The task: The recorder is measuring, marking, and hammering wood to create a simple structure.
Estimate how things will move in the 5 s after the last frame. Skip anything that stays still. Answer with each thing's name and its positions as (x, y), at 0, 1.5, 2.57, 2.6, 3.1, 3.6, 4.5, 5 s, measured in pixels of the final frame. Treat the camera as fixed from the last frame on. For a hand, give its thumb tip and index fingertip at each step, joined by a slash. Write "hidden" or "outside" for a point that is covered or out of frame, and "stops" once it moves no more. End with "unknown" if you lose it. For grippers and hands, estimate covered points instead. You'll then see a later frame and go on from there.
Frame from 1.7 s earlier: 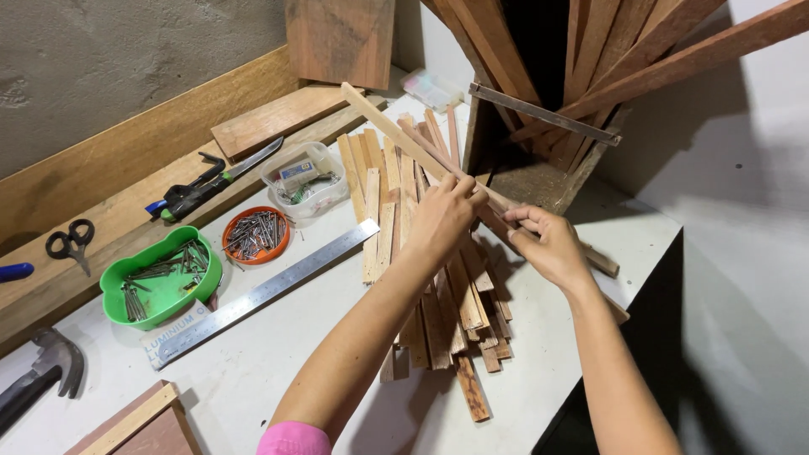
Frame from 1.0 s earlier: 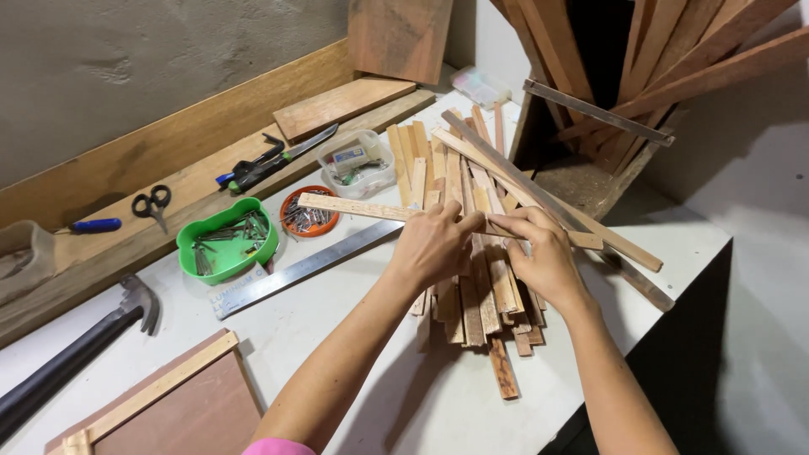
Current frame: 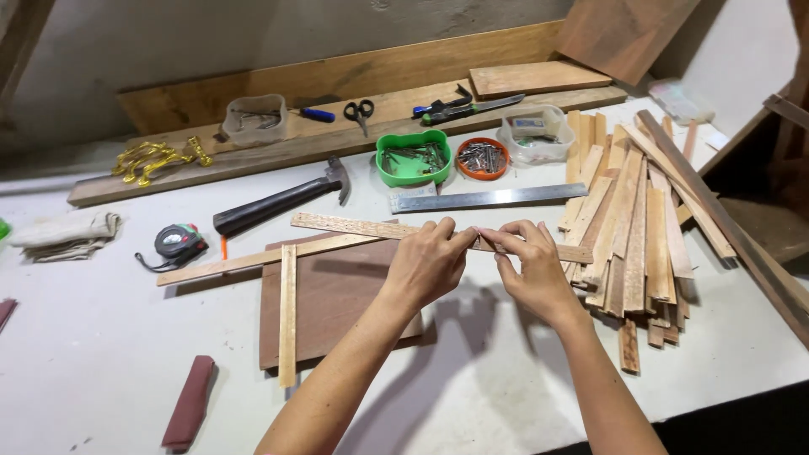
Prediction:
thin light wooden strip: (441, 238) (158, 360) (101, 369) (100, 369) (106, 369) (114, 373) (105, 357) (98, 360)
folded maroon sandpaper: (190, 403) (190, 403) (190, 403) (190, 403) (178, 378) (67, 383) (39, 380) outside
left hand: (460, 250)/(470, 234) (175, 368)/(179, 342) (146, 381)/(130, 372) (154, 383)/(135, 375) (171, 387)/(154, 386) (70, 391)/(37, 387) (32, 393)/(29, 385) outside
right hand: (498, 257)/(479, 231) (233, 348)/(194, 335) (168, 355)/(138, 341) (167, 355)/(137, 341) (158, 344)/(136, 339) (103, 385)/(79, 377) (83, 377)/(70, 371) (76, 382)/(61, 380)

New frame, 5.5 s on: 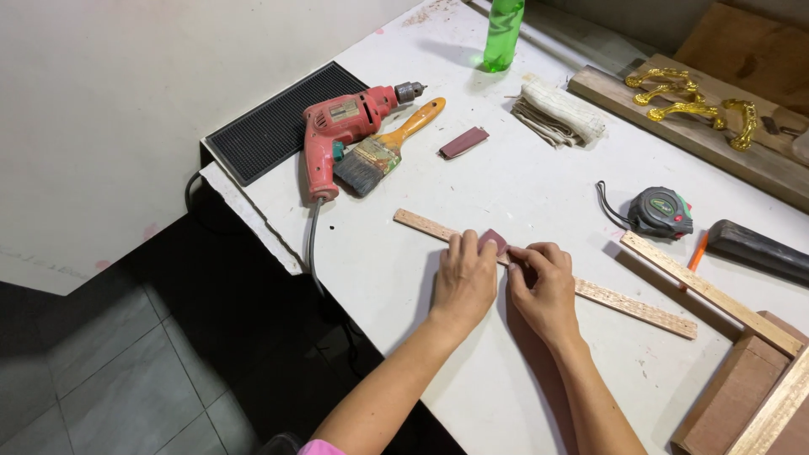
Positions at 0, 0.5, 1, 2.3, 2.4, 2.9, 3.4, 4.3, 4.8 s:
folded maroon sandpaper: (489, 245) (446, 220) (458, 226) (501, 243) (483, 238) (462, 231) (414, 214) (413, 212) (461, 230)
left hand: (489, 260)/(486, 253) (443, 232)/(441, 219) (455, 239)/(457, 237) (496, 263)/(499, 255) (483, 257)/(486, 250) (464, 245)/(462, 240) (414, 225)/(415, 221) (414, 223)/(415, 212) (456, 247)/(463, 233)

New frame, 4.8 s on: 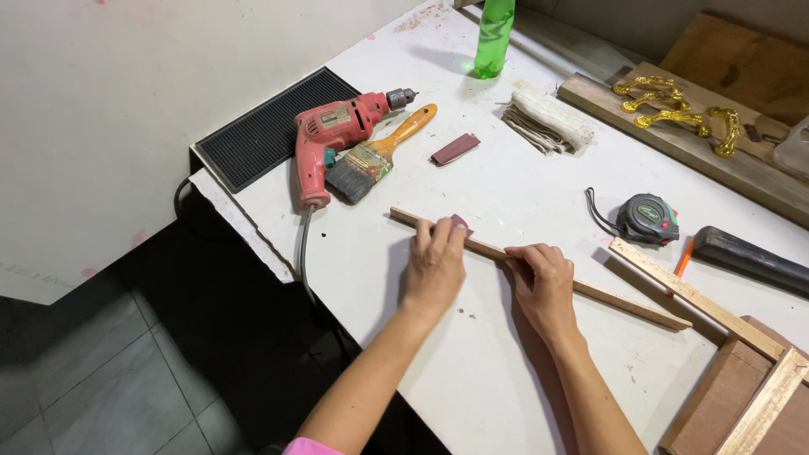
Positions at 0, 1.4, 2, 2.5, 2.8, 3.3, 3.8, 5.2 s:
folded maroon sandpaper: (456, 230) (488, 238) (480, 234) (425, 216) (449, 223) (443, 229) (483, 243) (417, 225)
left hand: (451, 247)/(459, 233) (486, 255)/(489, 248) (479, 249)/(480, 242) (423, 227)/(427, 222) (446, 234)/(449, 225) (440, 246)/(444, 240) (481, 260)/(487, 252) (420, 240)/(416, 237)
right hand: (507, 261)/(509, 252) (509, 262)/(511, 253) (508, 263)/(509, 253) (508, 262)/(509, 254) (503, 264)/(499, 251) (505, 276)/(499, 252) (507, 282)/(500, 252) (506, 282)/(503, 254)

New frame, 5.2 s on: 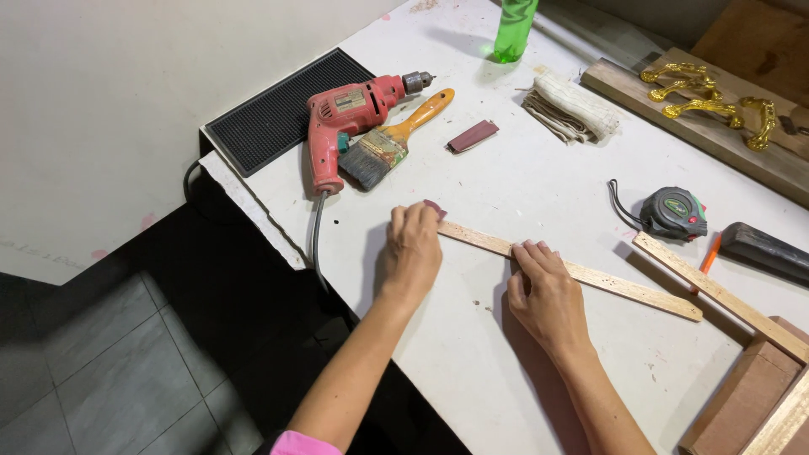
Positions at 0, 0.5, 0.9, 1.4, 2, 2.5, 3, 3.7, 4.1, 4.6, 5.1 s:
thin light wooden strip: (547, 260) (545, 258) (546, 262) (543, 261) (541, 264) (533, 259) (528, 258) stops
folded maroon sandpaper: (431, 212) (445, 218) (464, 223) (419, 210) (531, 264) (544, 256) (612, 284) (641, 293) (574, 268) (622, 286) (656, 297)
left hand: (433, 228)/(430, 224) (439, 234)/(443, 227) (465, 234)/(461, 235) (419, 221)/(422, 216) (523, 242)/(526, 225) (518, 264)/(525, 253) (515, 261)/(528, 254) (522, 260)/(545, 253) (532, 267)/(543, 258) stops
right hand: (521, 274)/(519, 245) (522, 272)/(519, 243) (522, 276)/(519, 245) (522, 276)/(519, 246) (506, 286)/(549, 229) (545, 297)/(543, 255) (615, 328)/(611, 283) (649, 340)/(639, 290) (581, 316)/(572, 266) (627, 333)/(616, 282) (667, 340)/(653, 293)

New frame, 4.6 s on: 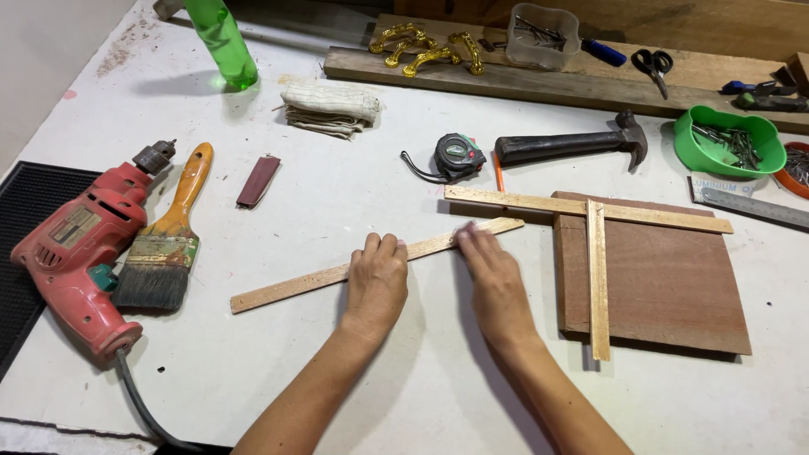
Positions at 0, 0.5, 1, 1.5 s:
folded maroon sandpaper: (468, 234) (494, 225) (431, 240) (478, 223)
right hand: (494, 268)/(461, 234) (520, 252)/(490, 223) (464, 277)/(429, 240) (506, 254)/(475, 222)

